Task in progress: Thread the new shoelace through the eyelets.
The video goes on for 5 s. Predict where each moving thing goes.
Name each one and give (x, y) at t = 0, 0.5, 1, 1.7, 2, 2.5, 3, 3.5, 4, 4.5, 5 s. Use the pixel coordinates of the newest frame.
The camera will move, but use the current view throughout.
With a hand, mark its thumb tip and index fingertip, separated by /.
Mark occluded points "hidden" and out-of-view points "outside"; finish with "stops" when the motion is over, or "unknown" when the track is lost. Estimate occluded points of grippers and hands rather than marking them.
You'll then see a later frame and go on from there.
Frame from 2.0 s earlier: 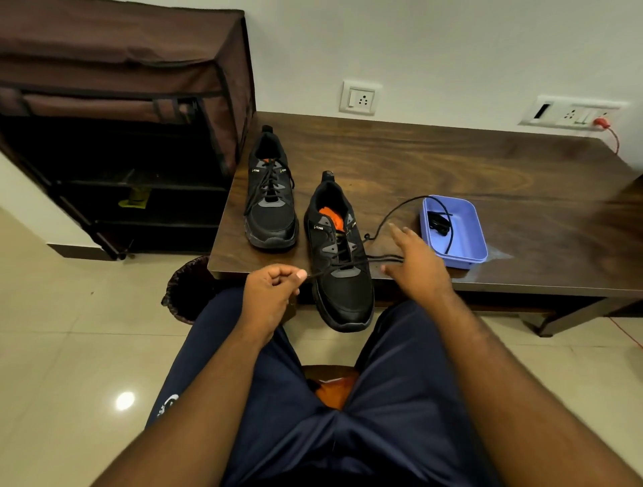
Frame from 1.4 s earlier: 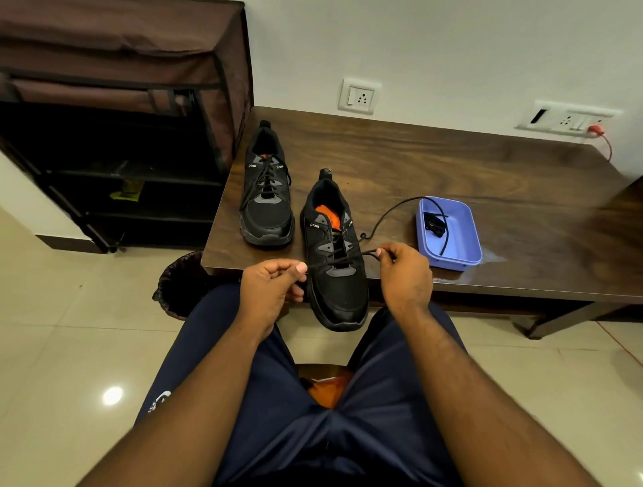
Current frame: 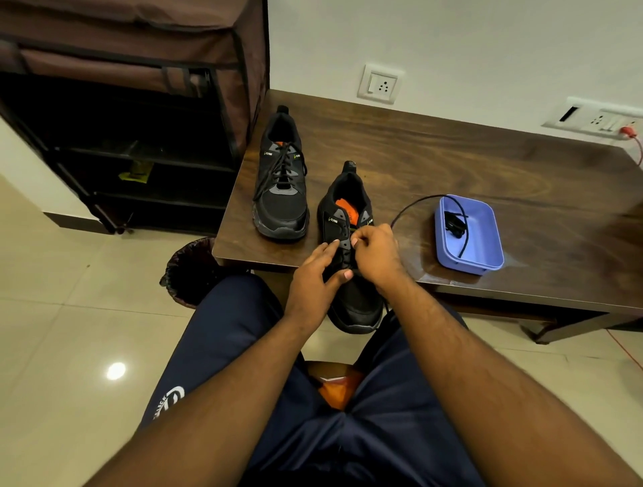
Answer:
black shoelace: (348, 247) (349, 247) (348, 247) (350, 248) (342, 245) (347, 246) (356, 250) (349, 251) (359, 241) (362, 244) (364, 245)
left hand: (352, 271)/(336, 238) (346, 267)/(337, 242) (341, 242)/(335, 234) (346, 254)/(336, 260) (172, 223)/(173, 226) (322, 240)/(319, 248) (320, 231)/(338, 231) (328, 245)/(326, 221) (349, 231)/(351, 235) (350, 234)/(354, 235) (354, 243)/(350, 239)
right hand: (356, 239)/(348, 246) (354, 246)/(348, 246) (348, 261)/(337, 251) (351, 260)/(356, 236) (347, 257)/(353, 239) (347, 260)/(353, 239) (387, 242)/(384, 236) (356, 240)/(362, 245) (367, 240)/(366, 254) (367, 242)/(364, 241) (369, 244)/(362, 247)

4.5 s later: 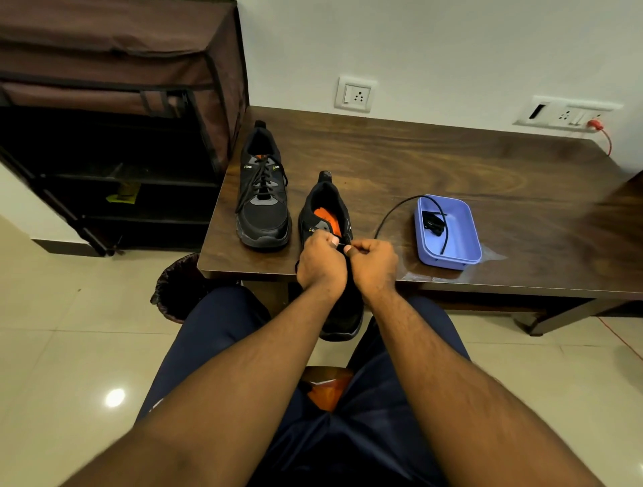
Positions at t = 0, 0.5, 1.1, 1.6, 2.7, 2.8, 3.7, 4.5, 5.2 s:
left hand: (329, 238)/(333, 238) (334, 247)/(330, 243) (334, 241)/(340, 245) (335, 239)/(336, 233) (349, 255)/(325, 220) (354, 259)/(327, 221) (354, 262)/(327, 224) (352, 256)/(324, 223) (329, 258)/(341, 272)
right hand: (347, 245)/(343, 244) (348, 246)/(342, 250) (347, 246)/(345, 242) (350, 245)/(342, 246) (351, 241)/(348, 240) (359, 225)/(356, 226) (361, 242)/(355, 231) (368, 273)/(369, 259) (367, 244)/(359, 215)

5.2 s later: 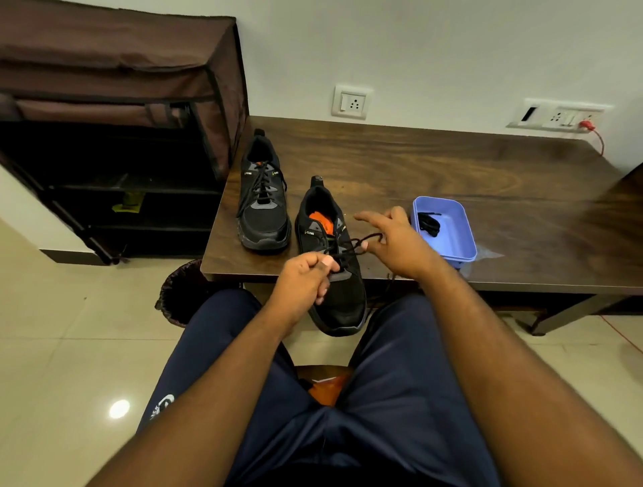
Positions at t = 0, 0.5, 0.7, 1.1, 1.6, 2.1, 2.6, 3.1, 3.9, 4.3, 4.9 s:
black shoelace: (345, 250) (339, 249) (327, 256) (323, 258) (334, 251) (328, 247) (323, 250) (325, 249) (319, 247) (324, 252) (327, 252)
left hand: (327, 257)/(338, 270) (290, 254)/(293, 256) (310, 261)/(312, 263) (313, 257)/(300, 222) (315, 224)/(306, 235) (319, 234)/(313, 254) (313, 241)/(316, 248) (316, 239)/(319, 242) (174, 237)/(175, 243) (318, 249)/(317, 253) (280, 240)/(287, 224)
right hand: (363, 243)/(355, 216) (384, 248)/(383, 212) (326, 267)/(320, 255) (327, 268)/(314, 236) (357, 242)/(343, 240) (330, 237)/(325, 240) (323, 244)/(318, 246) (323, 260)/(313, 253) (325, 258)/(330, 236) (325, 259)/(331, 236) (357, 266)/(357, 249)

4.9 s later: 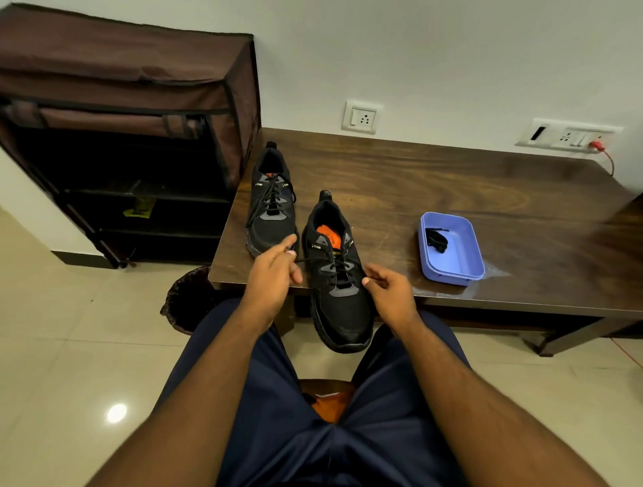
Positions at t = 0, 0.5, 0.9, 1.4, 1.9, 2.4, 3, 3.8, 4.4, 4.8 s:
black shoelace: (335, 266) (340, 266) (341, 253) (345, 258) (348, 259) (348, 261) (355, 249) (352, 240) (352, 252) (351, 267)
left hand: (289, 252)/(296, 237) (315, 245)/(314, 223) (332, 243)/(337, 245) (336, 248)/(335, 254) (340, 253)/(340, 252) (344, 249)/(348, 252) (339, 256)/(339, 238) (339, 255)/(331, 240) (351, 269)/(333, 239) (338, 256)/(315, 242)
right hand: (364, 280)/(364, 263) (351, 256)/(353, 251) (341, 249)/(344, 253) (351, 249)/(346, 253) (349, 254)/(348, 249) (355, 248)/(352, 249) (423, 181)/(414, 181) (447, 121)/(445, 122) (370, 245)/(371, 251) (354, 288)/(358, 303)

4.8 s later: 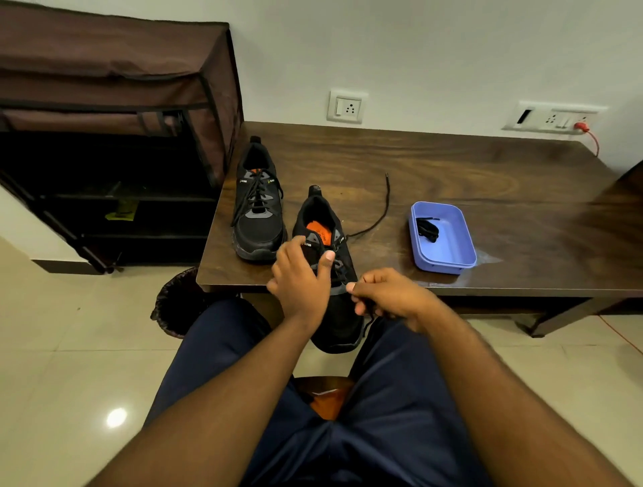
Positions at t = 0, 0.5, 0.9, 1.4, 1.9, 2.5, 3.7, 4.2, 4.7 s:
black shoelace: (342, 263) (337, 261) (335, 268) (325, 259) (331, 258) (325, 260) (316, 259) stops
left hand: (328, 252)/(304, 239) (313, 272)/(324, 284) (298, 277)/(302, 276) (295, 274)/(298, 274) (319, 228)/(306, 237) (311, 240)/(308, 245) (273, 252)/(280, 247) (315, 252)/(313, 256) (231, 248)/(207, 241)
right hand: (347, 284)/(351, 299) (378, 249)/(390, 264) (371, 266)/(369, 269) (326, 280)/(318, 269) (334, 234)/(329, 231) (327, 243)/(318, 244) (316, 266)/(318, 244) (324, 267)/(327, 237) (323, 268)/(328, 236)

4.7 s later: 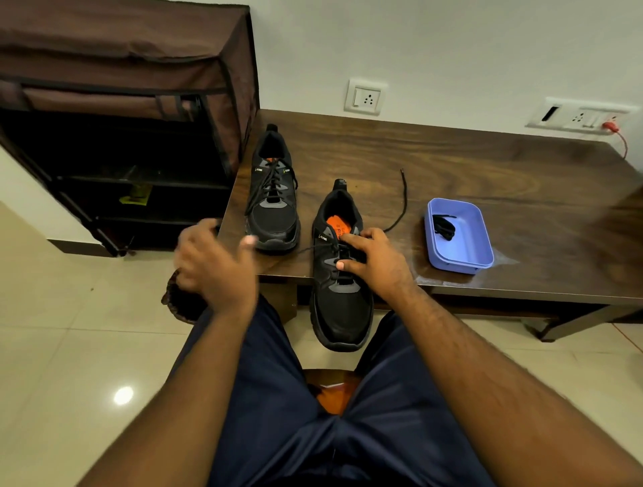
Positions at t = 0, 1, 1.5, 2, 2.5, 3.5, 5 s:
black shoelace: (335, 251) (320, 245) (341, 254) (346, 261) (347, 259) (350, 253) (348, 250)
left hand: (246, 237)/(222, 229) (239, 175)/(251, 174) (335, 247)/(337, 258) (332, 234)/(333, 213) (346, 256)/(346, 241) (346, 232)/(353, 233) (341, 231)/(346, 228)
right hand: (337, 261)/(343, 229) (342, 270)/(350, 251) (332, 264)/(331, 228) (354, 251)/(349, 251) (352, 251)/(347, 246) (354, 232)/(353, 245) (357, 237)/(353, 232)

